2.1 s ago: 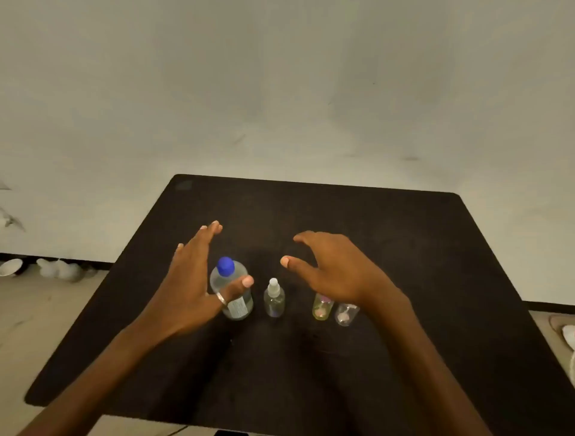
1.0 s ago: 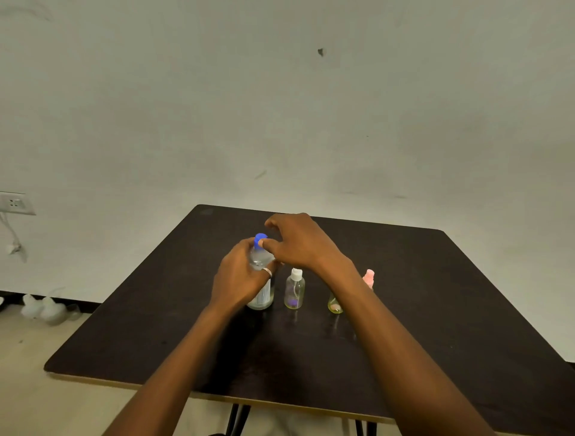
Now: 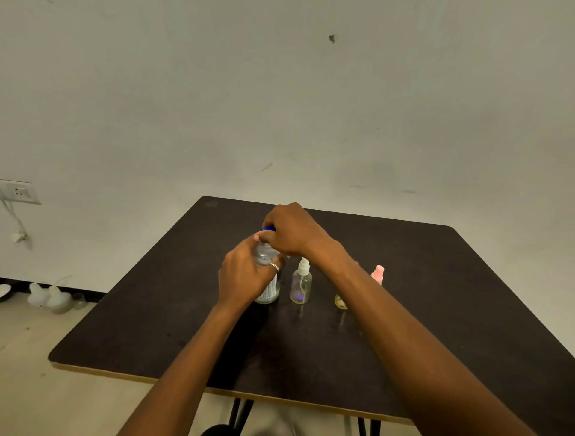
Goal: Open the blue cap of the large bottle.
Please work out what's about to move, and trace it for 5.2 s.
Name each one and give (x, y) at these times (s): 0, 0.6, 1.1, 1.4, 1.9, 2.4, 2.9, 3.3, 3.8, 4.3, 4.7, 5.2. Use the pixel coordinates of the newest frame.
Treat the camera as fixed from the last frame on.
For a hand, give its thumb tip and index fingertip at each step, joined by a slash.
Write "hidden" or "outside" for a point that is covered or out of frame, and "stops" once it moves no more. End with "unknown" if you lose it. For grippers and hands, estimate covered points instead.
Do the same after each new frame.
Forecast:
left hand: (284, 253)/(269, 238) (292, 251)/(268, 233) (287, 279)/(260, 254) stops
right hand: (258, 235)/(268, 240) (250, 226)/(267, 223) (250, 229)/(275, 232) (259, 239)/(270, 234) (245, 224)/(279, 228) (264, 241)/(262, 233) (247, 225)/(277, 229) (266, 241)/(261, 234) (248, 228)/(280, 229) (265, 243)/(254, 230) (252, 230)/(275, 229) (266, 240)/(257, 235)

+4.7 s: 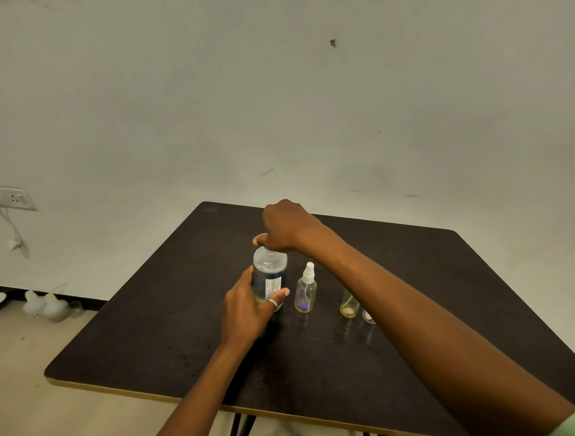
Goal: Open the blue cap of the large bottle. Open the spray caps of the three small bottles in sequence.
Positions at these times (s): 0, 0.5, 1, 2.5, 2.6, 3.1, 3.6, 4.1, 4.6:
blue screw cap: (269, 241) (268, 241) (272, 226) hidden hidden hidden (288, 269) stops
small bottle with purple mark: (305, 296) (305, 296) (305, 296) (305, 296) (305, 296) (305, 296) (312, 307) stops
white spray cap with tube: (309, 272) (309, 272) (309, 272) (309, 272) (309, 272) (308, 272) (314, 279) (317, 280) (314, 285)
left hand: (288, 291)/(261, 264) (289, 290)/(261, 263) (288, 291)/(262, 263) (289, 293)/(262, 262) (290, 292)/(262, 262) (285, 297)/(241, 270) (335, 317)/(306, 284) (330, 310)/(317, 302) (330, 310)/(317, 292)
right hand: (255, 238)/(279, 237) (270, 248)/(260, 243) (273, 232)/(265, 225) (293, 247)/(290, 239) (297, 249)/(298, 243) (298, 273)/(309, 267) (308, 287)/(314, 284) (303, 284)/(326, 284) (308, 289)/(315, 285)

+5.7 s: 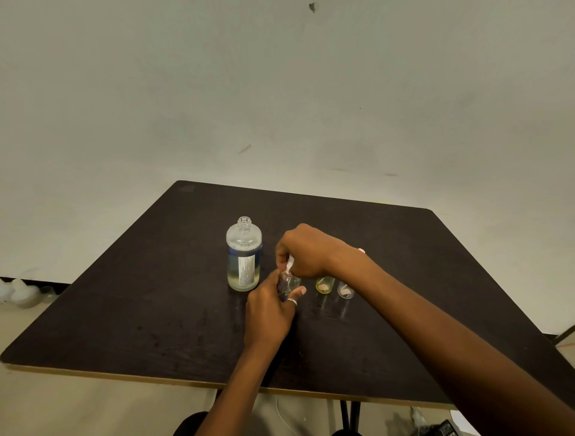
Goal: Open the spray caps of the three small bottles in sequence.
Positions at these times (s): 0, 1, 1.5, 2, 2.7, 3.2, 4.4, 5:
white spray cap with tube: (290, 263) (291, 256) (291, 256) (291, 266) (305, 224) (293, 237) (286, 256) (282, 253)
right hand: (292, 265)/(284, 268) (277, 260)/(293, 255) (276, 259)/(295, 256) (283, 255)/(299, 252) (306, 216)/(302, 220) (290, 231)/(291, 229) (280, 243)/(288, 242) (287, 217)/(298, 218)

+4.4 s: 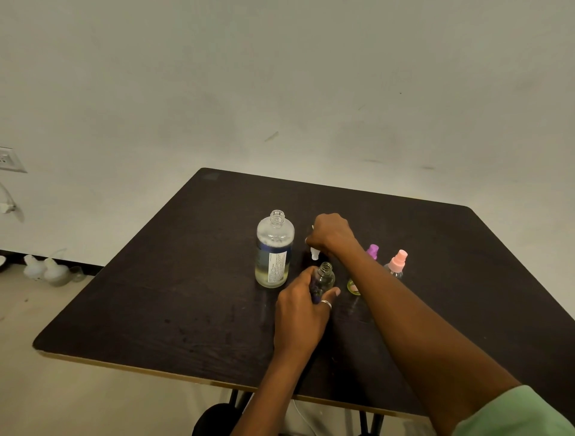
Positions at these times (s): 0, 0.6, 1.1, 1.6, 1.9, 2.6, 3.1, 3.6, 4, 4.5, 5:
small yellowish bottle: (353, 286) (353, 286) (353, 286) (362, 280) (366, 294) (367, 290) (369, 292) (368, 292) (369, 290) stops
purple spray cap with tube: (372, 252) (372, 252) (372, 252) (368, 258) (371, 274) (374, 269) (374, 272) (373, 276) (373, 270) (374, 262) (367, 254)
left hand: (338, 288)/(321, 265) (341, 290)/(322, 264) (345, 293)/(318, 261) (350, 301)/(306, 261) (379, 333)/(355, 289) (379, 299)/(370, 278) (376, 300)/(370, 279) (374, 300)/(366, 278) stops
right hand: (309, 237)/(318, 237) (320, 211)/(333, 213) (367, 249)/(367, 241) (372, 262)/(363, 259) (376, 270)/(366, 272) (375, 275)/(364, 270) (361, 265)/(380, 266) (377, 274)/(361, 273) (360, 263)/(389, 268) (362, 273)/(371, 265) (380, 259)/(379, 258)

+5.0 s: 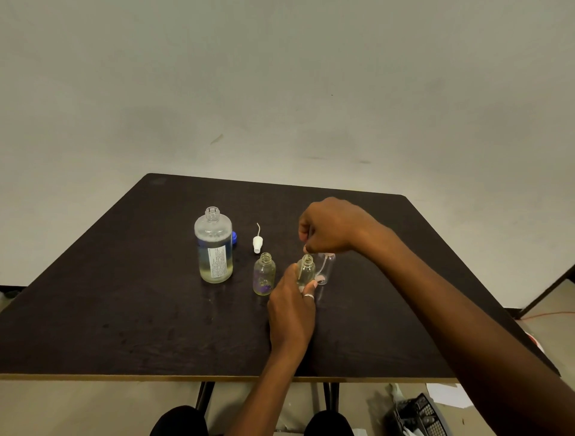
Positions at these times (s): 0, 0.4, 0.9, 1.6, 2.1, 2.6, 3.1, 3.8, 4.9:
small clear bottle: (324, 268) (324, 268) (324, 268) (324, 268) (324, 268) (324, 268) (336, 272) (343, 271) (350, 275)
pink spray cap with tube: (330, 245) (330, 245) (330, 245) (330, 245) (330, 245) (330, 245) (344, 252) (347, 259) (356, 257)
left hand: (311, 282)/(301, 262) (310, 283)/(300, 261) (310, 281)/(296, 259) (311, 281)/(296, 258) (311, 281)/(297, 259) (313, 285)/(301, 261) (320, 285)/(300, 262) (365, 288)/(332, 261) (354, 281)/(346, 264)
right hand: (309, 244)/(307, 243) (311, 195)/(306, 195) (292, 229)/(291, 232) (285, 242)/(290, 241) (281, 230)/(291, 228) (331, 248)/(319, 233) (347, 250)/(340, 254) (350, 258)/(341, 259) (354, 262)/(346, 263)

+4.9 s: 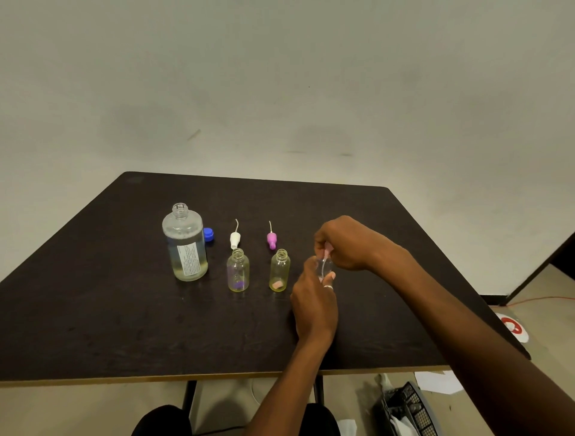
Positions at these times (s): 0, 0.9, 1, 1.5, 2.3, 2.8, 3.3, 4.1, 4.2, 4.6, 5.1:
pink spray cap with tube: (328, 249) (327, 246) (328, 240) (326, 246) (340, 211) (315, 233) (307, 240) (304, 240) (304, 240) (302, 240) (298, 238)
left hand: (328, 274)/(320, 257) (329, 274)/(320, 257) (329, 274)/(321, 256) (329, 273)/(320, 255) (330, 272)/(320, 256) (329, 272)/(318, 254) (329, 271)/(318, 252) (335, 274)/(314, 250) (333, 273)/(313, 251) (333, 274)/(311, 251) (333, 273)/(308, 252)
right hand: (328, 254)/(320, 256) (316, 255)/(315, 243) (311, 245)/(330, 246) (327, 253)/(314, 248) (344, 208)/(345, 205) (310, 227)/(320, 229) (301, 233)/(310, 235) (300, 230)/(311, 234) (300, 230)/(311, 235) (299, 229)/(311, 234) (301, 230)/(316, 236)

